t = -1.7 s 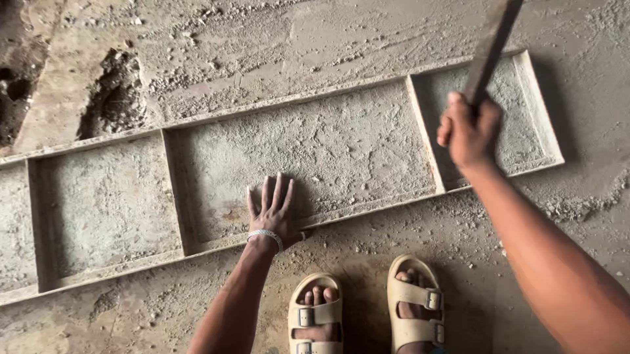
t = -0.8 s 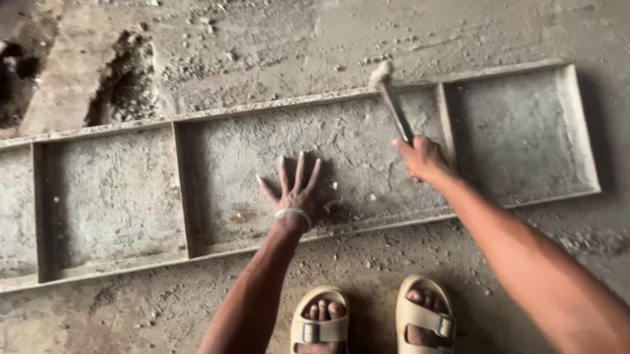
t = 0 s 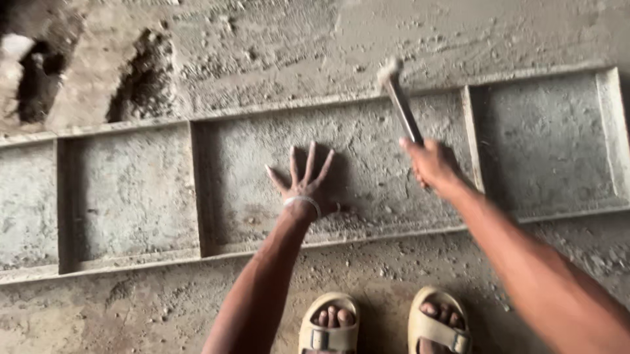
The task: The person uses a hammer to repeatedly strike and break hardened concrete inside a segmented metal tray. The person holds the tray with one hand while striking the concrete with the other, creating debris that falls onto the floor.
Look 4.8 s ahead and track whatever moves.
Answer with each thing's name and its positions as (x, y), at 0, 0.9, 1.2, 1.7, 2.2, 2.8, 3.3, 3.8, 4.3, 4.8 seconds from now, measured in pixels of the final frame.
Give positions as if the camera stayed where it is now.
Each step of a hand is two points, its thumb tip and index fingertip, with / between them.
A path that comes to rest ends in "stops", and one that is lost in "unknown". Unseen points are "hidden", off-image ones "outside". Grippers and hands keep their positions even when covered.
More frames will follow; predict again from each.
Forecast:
hammer with dark handle: (404, 110) (391, 57) (362, 122) (415, 47) (369, 77) (377, 102) (376, 106) (483, 32) (430, 56) (422, 111)
left hand: (350, 218)/(331, 156) (349, 219)/(333, 158) (350, 220)/(335, 156) (325, 195)/(307, 146) (337, 188)/(302, 144) (337, 188)/(303, 142) (340, 200)/(322, 147) (343, 208)/(325, 145) (346, 210)/(326, 144) (312, 153)/(285, 117)
right hand: (401, 146)/(409, 160) (384, 96)/(389, 117) (370, 132)/(382, 151) (388, 80)/(391, 100) (376, 121)/(396, 129) (389, 143)/(405, 153) (389, 143)/(399, 139) (435, 73)/(437, 93) (426, 95)/(436, 119) (418, 151)/(426, 161)

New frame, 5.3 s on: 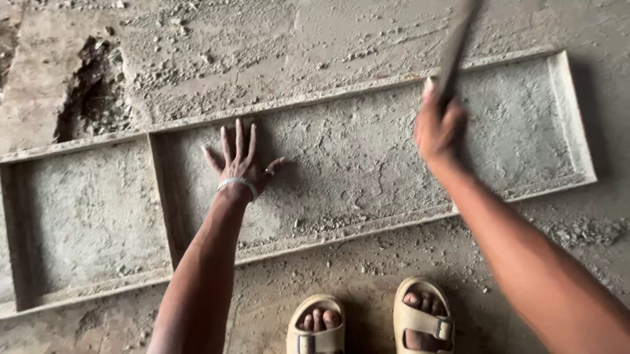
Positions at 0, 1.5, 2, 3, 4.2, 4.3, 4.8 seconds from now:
hammer with dark handle: (456, 49) (454, 83) (484, 47) (383, 111) (490, 58) (498, 40) (379, 126)
long segmented metal tray: (162, 205) (162, 205) (162, 205) (151, 205) (257, 181) (276, 176) (282, 174)
left hand: (283, 161)/(251, 126) (282, 164)/(255, 126) (280, 168)/(249, 133) (154, 185)/(142, 205) (258, 168)/(257, 179) (278, 165)/(270, 185) (173, 177)/(176, 175)
right hand: (426, 92)/(422, 109) (441, 117)/(445, 131) (442, 99)/(433, 119) (389, 138)/(405, 143) (481, 121)/(495, 128) (477, 122)/(489, 130) (372, 164)/(382, 175)

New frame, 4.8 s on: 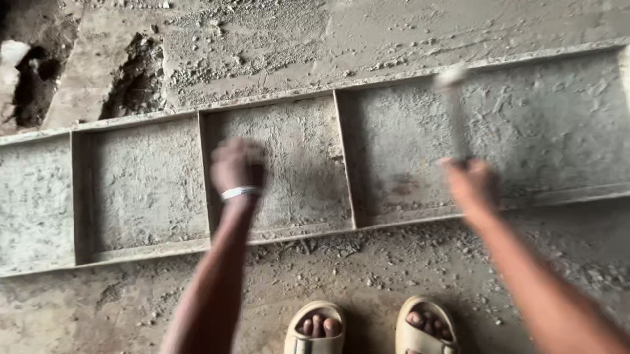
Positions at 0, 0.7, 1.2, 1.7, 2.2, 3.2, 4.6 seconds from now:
hammer with dark handle: (456, 120) (347, 140) (341, 130) (405, 124) (427, 110) (391, 101) (369, 118)
long segmented metal tray: (345, 160) (367, 162) (361, 158) (422, 162) (418, 169) stops
left hand: (245, 147)/(247, 146) (230, 181)/(227, 183) (224, 166)/(217, 190) (281, 178)/(271, 205) (296, 195)/(277, 163) (307, 234)/(301, 233) (287, 182)/(251, 142)
right hand: (442, 160)/(451, 173) (362, 172)/(374, 159) (360, 172)/(368, 157) (416, 162)/(436, 144) (424, 151)/(433, 155) (390, 132)/(399, 146) (368, 145)/(379, 156)

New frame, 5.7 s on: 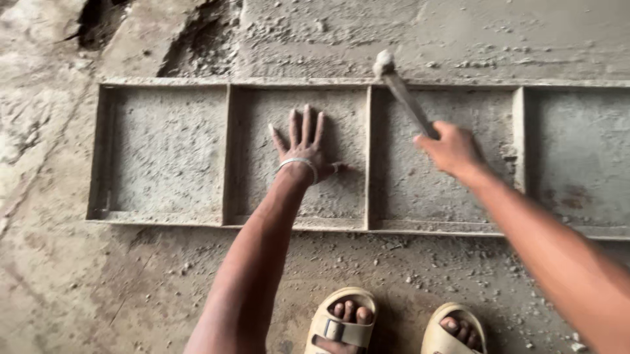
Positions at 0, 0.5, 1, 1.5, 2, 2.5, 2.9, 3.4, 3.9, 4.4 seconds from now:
hammer with dark handle: (407, 100) (414, 107) (403, 109) (344, 91) (225, 84) (201, 47) (224, 67) (241, 96) (257, 94) (255, 48)
left hand: (345, 170)/(319, 114) (350, 172)/(326, 118) (363, 133)/(345, 124) (355, 123)/(347, 129) (229, 106)/(233, 137) (225, 97)/(228, 102) (231, 105)/(240, 124) (249, 120)/(240, 138) (260, 108)/(249, 123) (273, 91)/(266, 106)
right hand: (415, 143)/(426, 143) (426, 148)/(434, 135) (398, 153)/(414, 129) (393, 157)/(398, 130) (394, 169)/(396, 135) (399, 176)/(399, 142) (398, 174)/(400, 140) (396, 177)/(396, 145) stops

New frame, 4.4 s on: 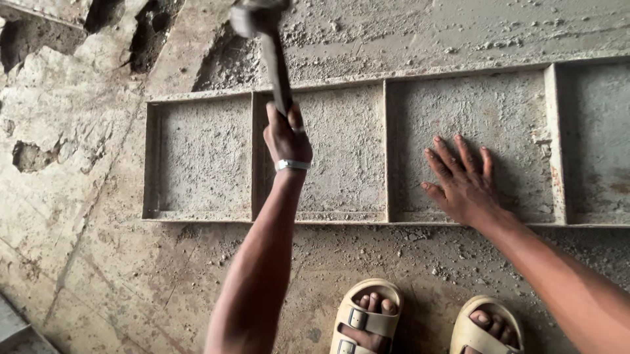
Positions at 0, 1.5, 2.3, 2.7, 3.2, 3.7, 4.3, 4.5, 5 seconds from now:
hammer with dark handle: (275, 64) (301, 84) (241, 45) (320, 80) (331, 98) (335, 105) (338, 95) (357, 79) (350, 90)
left hand: (292, 106)/(289, 118) (313, 121)/(296, 139) (278, 95)/(297, 111) (318, 114)/(309, 131) (327, 125)/(310, 139) (328, 116)/(316, 142) (335, 112)/(318, 144) (344, 111)/(325, 128) (340, 120)/(319, 141)

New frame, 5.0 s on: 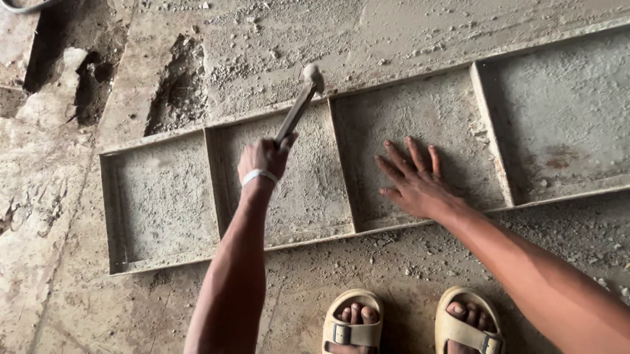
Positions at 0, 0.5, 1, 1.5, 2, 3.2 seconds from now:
hammer with dark handle: (297, 109) (284, 83) (246, 61) (296, 99) (295, 102) (410, 84)
left hand: (293, 138)/(279, 162) (291, 111)/(281, 137) (270, 105)/(276, 128) (292, 127)/(279, 144) (284, 119)/(263, 127) (359, 181)/(337, 144)
right hand: (380, 193)/(377, 157) (382, 192)/(379, 159) (380, 192)/(376, 160) (379, 194)/(375, 161) (378, 197)/(375, 162) (410, 121)/(422, 117)

